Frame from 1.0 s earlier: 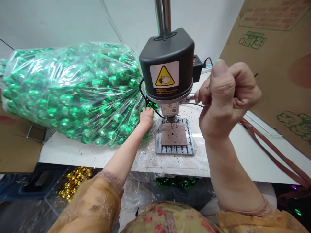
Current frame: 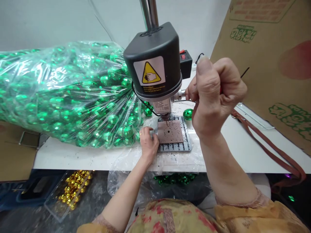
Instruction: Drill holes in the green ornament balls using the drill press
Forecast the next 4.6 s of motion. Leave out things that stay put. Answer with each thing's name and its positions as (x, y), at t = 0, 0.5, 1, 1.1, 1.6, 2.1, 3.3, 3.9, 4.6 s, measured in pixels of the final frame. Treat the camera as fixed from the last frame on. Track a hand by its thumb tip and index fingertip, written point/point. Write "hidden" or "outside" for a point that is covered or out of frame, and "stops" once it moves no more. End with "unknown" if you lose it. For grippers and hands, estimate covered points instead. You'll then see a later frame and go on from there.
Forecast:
drill press feed lever with red grip: (195, 93) (194, 92) (194, 92) (194, 93) (195, 93) (197, 92) (193, 103) (193, 105) (194, 96)
green ornament ball: (148, 112) (145, 113) (141, 126) (141, 136) (159, 136) (166, 130) (166, 132) stops
left hand: (152, 135)/(154, 130) (148, 117)/(152, 114) (143, 119)/(143, 113) (142, 124)/(146, 119) (163, 131)/(157, 124) (168, 129)/(162, 120) (173, 133)/(167, 122) stops
right hand: (203, 58)/(206, 94) (202, 60)/(203, 94) (203, 60)/(203, 93) (203, 60)/(204, 94) (203, 61)/(204, 94) (204, 61)/(203, 94) (199, 91)/(201, 115) (194, 106)/(202, 124) (197, 71)/(203, 101)

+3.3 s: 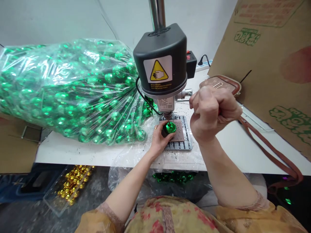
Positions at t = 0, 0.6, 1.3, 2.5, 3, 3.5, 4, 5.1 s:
drill press feed lever with red grip: (197, 101) (197, 104) (198, 95) (197, 90) (198, 91) (200, 90) (200, 91) (197, 102)
green ornament ball: (147, 112) (147, 112) (147, 112) (147, 110) (159, 130) (166, 127) (171, 127) (169, 128)
left hand: (174, 132)/(168, 121) (174, 132)/(167, 122) (174, 131)/(167, 122) (150, 115)/(150, 108) (161, 131)/(156, 124) (169, 130)/(164, 121) (175, 131)/(171, 121) (175, 131)/(168, 122)
right hand: (203, 89)/(204, 113) (198, 104)/(204, 122) (203, 70)/(207, 100) (208, 58)/(208, 89) (208, 60)/(209, 91) (210, 58)/(208, 92) (205, 59)/(209, 92) (199, 98)/(205, 119)

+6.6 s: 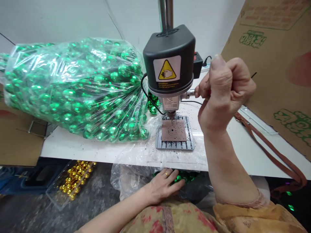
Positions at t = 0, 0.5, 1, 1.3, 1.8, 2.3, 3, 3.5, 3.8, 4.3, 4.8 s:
drill press feed lever with red grip: (203, 91) (201, 91) (203, 91) (205, 92) (207, 91) (207, 91) (204, 98) (201, 101) (201, 102) (202, 99) (202, 92)
green ornament ball: (153, 110) (152, 110) (153, 119) (166, 128) (169, 128) (171, 127) (173, 126) (173, 127) (173, 127) (172, 127) (182, 181)
left hand: (181, 192)/(185, 187) (154, 114)/(152, 105) (157, 122)/(151, 113) (168, 131)/(166, 121) (171, 132)/(169, 122) (174, 131)/(169, 122) (178, 130)/(170, 121) (178, 131)/(171, 122) (178, 131)/(171, 121) (178, 130)/(171, 122) (186, 192)/(188, 184)
right hand: (215, 56)/(214, 90) (215, 60)/(214, 91) (216, 63)/(210, 93) (218, 64)/(211, 93) (218, 64)/(212, 95) (217, 66)/(212, 96) (212, 84)/(209, 109) (206, 97)/(208, 119) (205, 102)/(209, 122) (209, 90)/(210, 115) (217, 60)/(214, 92)

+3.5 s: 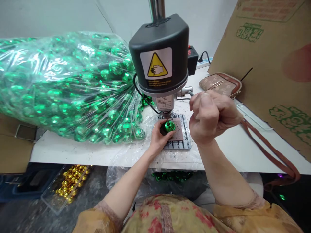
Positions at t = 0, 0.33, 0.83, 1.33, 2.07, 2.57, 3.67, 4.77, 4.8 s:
drill press feed lever with red grip: (197, 100) (197, 101) (198, 99) (198, 90) (197, 89) (199, 90) (201, 91) (198, 99) (197, 99)
green ornament ball: (169, 127) (169, 128) (168, 127) (178, 185) hidden hidden hidden hidden hidden
green ornament ball: hidden hidden hidden hidden hidden (147, 108) (167, 124) (169, 127) (169, 127)
left hand: (175, 130)/(168, 121) (175, 130)/(168, 121) (174, 130)/(167, 121) (184, 192)/(186, 184) unknown
right hand: (203, 97)/(205, 119) (202, 102)/(206, 122) (205, 89)/(207, 115) (214, 53)/(211, 91) (209, 56)/(208, 93) (209, 61)/(205, 94) (214, 64)/(208, 95) (203, 93)/(207, 117) (203, 93)/(207, 118)

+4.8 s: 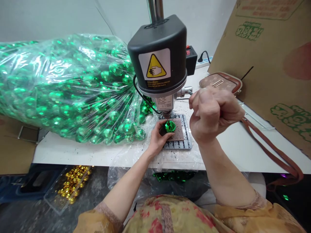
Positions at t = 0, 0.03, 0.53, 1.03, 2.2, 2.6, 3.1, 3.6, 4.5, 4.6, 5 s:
drill press feed lever with red grip: (197, 99) (197, 99) (197, 101) (198, 91) (197, 88) (199, 89) (199, 89) (199, 89) (197, 97) (197, 97) (197, 101)
green ornament ball: hidden hidden hidden hidden hidden (155, 124) (160, 123) (165, 125) (170, 127) stops
left hand: (175, 132)/(167, 121) (175, 132)/(167, 121) (175, 132)/(167, 121) (175, 131)/(166, 121) (154, 111)/(155, 106) (155, 126)/(150, 118) (162, 125)/(157, 117) (169, 128)/(163, 118) (174, 131)/(168, 120) stops
right hand: (203, 92)/(207, 117) (202, 93)/(207, 118) (199, 102)/(205, 122) (202, 61)/(210, 98) (209, 51)/(210, 88) (210, 53)/(210, 89) (212, 53)/(208, 89) (213, 53)/(209, 90) (206, 83)/(206, 110) (205, 86)/(206, 112) (201, 96)/(206, 118)

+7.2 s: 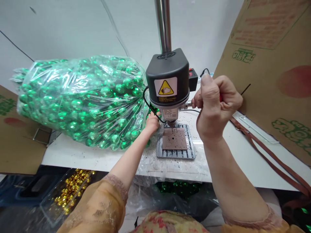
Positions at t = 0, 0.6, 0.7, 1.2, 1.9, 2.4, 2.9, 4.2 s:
drill press feed lever with red grip: (199, 101) (203, 103) (203, 104) (205, 104) (209, 103) (208, 103) (203, 110) (195, 113)
green ornament ball: hidden (158, 136) (160, 138) (164, 141) (168, 133) (172, 134) stops
left hand: (158, 121)/(160, 114) (154, 131)/(158, 127) (157, 132)/(160, 130) (165, 137)/(163, 133) (172, 134)/(167, 127) (177, 138)/(171, 128) (177, 140)/(172, 129) (177, 140)/(172, 131)
right hand: (205, 75)/(206, 102) (204, 75)/(206, 101) (204, 76)/(205, 101) (206, 76)/(203, 102) (211, 76)/(204, 104) (209, 77)/(205, 104) (204, 96)/(203, 118) (196, 115)/(208, 133)

